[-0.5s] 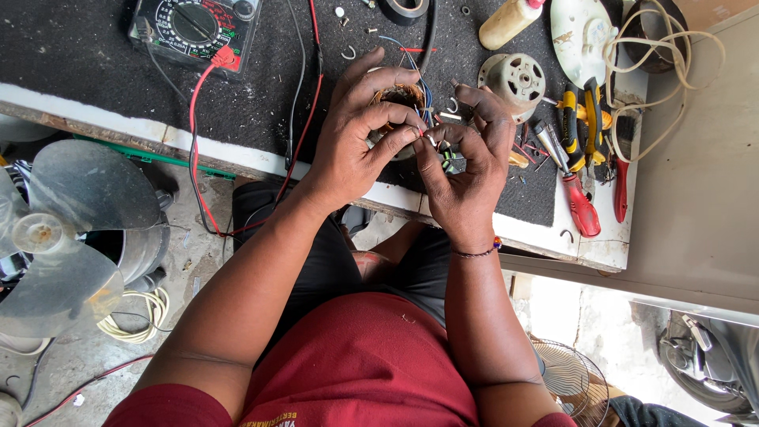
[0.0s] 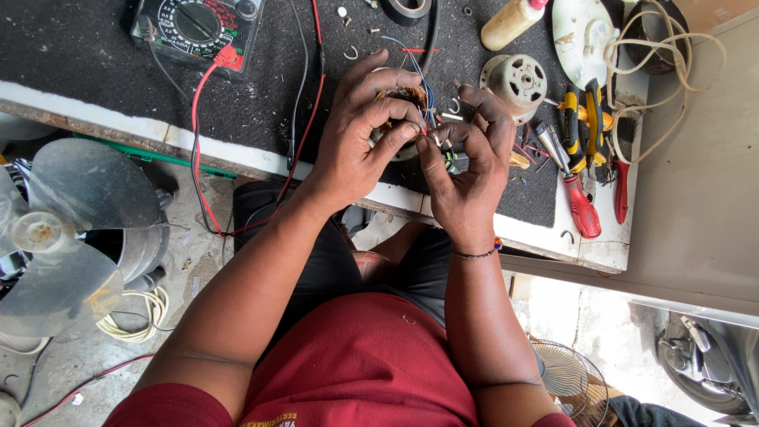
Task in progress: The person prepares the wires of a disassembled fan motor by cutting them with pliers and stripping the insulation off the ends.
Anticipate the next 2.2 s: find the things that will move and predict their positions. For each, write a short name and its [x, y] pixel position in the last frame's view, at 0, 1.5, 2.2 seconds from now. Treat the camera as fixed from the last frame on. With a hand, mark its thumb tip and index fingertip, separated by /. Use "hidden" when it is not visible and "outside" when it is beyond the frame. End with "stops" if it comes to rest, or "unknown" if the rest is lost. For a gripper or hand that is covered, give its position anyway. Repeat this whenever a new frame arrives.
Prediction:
left hand: [413, 121]/[420, 123] [382, 121]/[400, 95] [403, 158]/[404, 152]
right hand: [427, 135]/[435, 136] [434, 148]/[446, 133] [473, 162]/[474, 154]

